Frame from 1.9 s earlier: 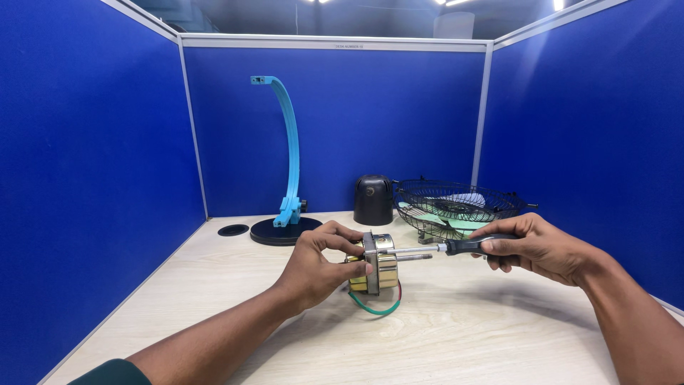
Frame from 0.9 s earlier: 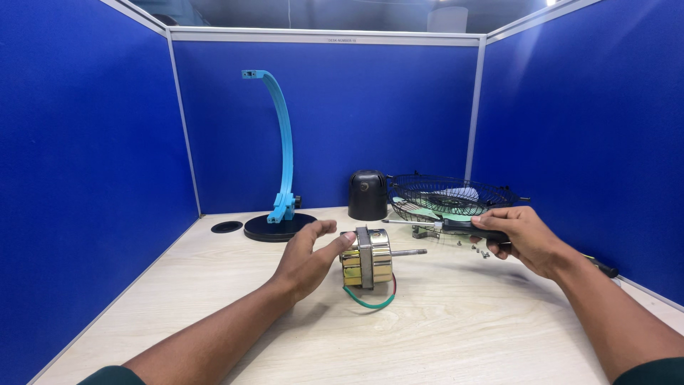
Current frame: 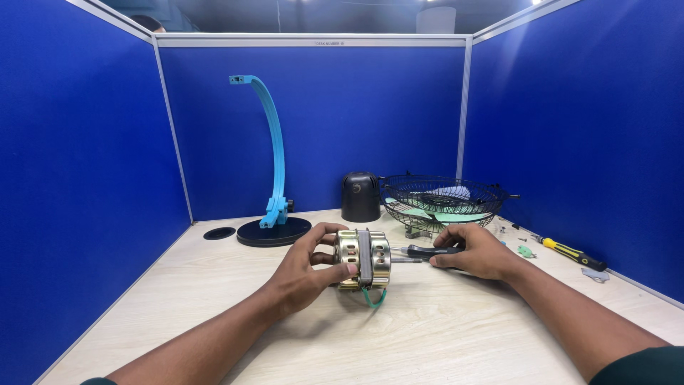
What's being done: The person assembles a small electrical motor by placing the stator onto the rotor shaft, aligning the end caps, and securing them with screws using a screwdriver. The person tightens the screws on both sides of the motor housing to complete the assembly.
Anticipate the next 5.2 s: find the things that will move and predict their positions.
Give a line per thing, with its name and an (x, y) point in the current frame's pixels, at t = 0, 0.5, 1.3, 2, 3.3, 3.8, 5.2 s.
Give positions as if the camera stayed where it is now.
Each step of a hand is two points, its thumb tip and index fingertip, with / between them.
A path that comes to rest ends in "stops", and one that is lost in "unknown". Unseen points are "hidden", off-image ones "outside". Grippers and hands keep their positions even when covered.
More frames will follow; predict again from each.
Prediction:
metal electric motor with wires: (363, 259) (352, 267) stops
black-handled screwdriver: (415, 252) (464, 257) stops
left hand: (356, 273)/(346, 232) (339, 295)/(341, 239) (356, 289)/(341, 236) (355, 280)/(340, 245) (354, 280)/(341, 247) (355, 280)/(340, 246) (346, 262)/(342, 247)
right hand: (431, 264)/(436, 250) (485, 230)/(485, 227) (480, 256)/(473, 249) (470, 233)/(464, 230) (379, 268)/(366, 258) (380, 257)/(376, 253) (369, 265)/(377, 257)

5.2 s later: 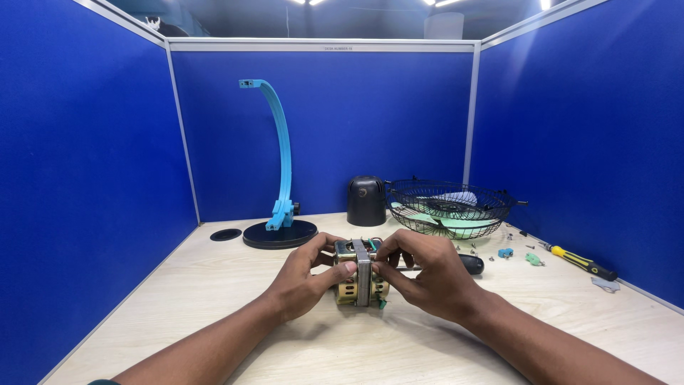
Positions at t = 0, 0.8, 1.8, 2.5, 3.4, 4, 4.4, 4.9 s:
left hand: (352, 266)/(348, 251) (353, 266)/(349, 250) (353, 265)/(349, 251) (353, 266)/(350, 248) (350, 256)/(344, 241) (363, 266)/(364, 257) (367, 267)/(370, 260) (363, 269)/(365, 265)
right hand: (375, 270)/(383, 261) (383, 268)/(382, 256) (439, 226)/(436, 227) (475, 248)/(480, 248) (421, 239)/(419, 236) (377, 266)/(382, 255) (378, 267)/(383, 255) (377, 266)/(388, 256)

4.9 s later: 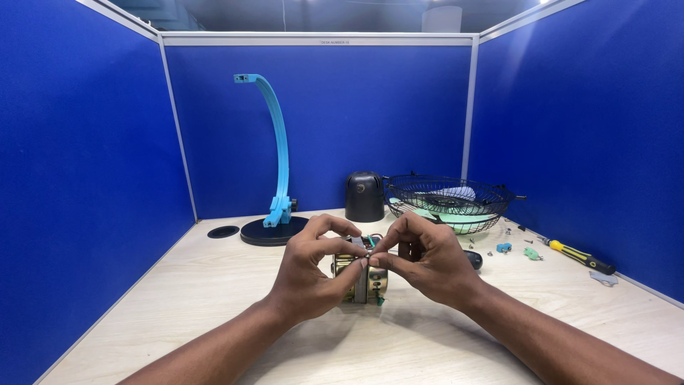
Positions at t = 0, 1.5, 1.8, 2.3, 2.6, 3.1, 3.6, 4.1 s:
black-handled screwdriver: (473, 260) (473, 260) (422, 254) (447, 227) (442, 249) (445, 253) stops
left hand: (362, 263)/(364, 260) (361, 275)/(350, 271) (351, 267)/(344, 266) (339, 260)/(339, 267) (339, 261)/(336, 263) (342, 266)/(342, 263) (347, 265)/(346, 266) (345, 267)/(348, 265)
right hand: (376, 260)/(387, 250) (427, 244)/(431, 237) (439, 263)/(442, 251) (474, 229)/(468, 238) (471, 247)/(462, 251) (474, 250)/(472, 255) (478, 253)/(475, 256) (480, 252)/(476, 256)

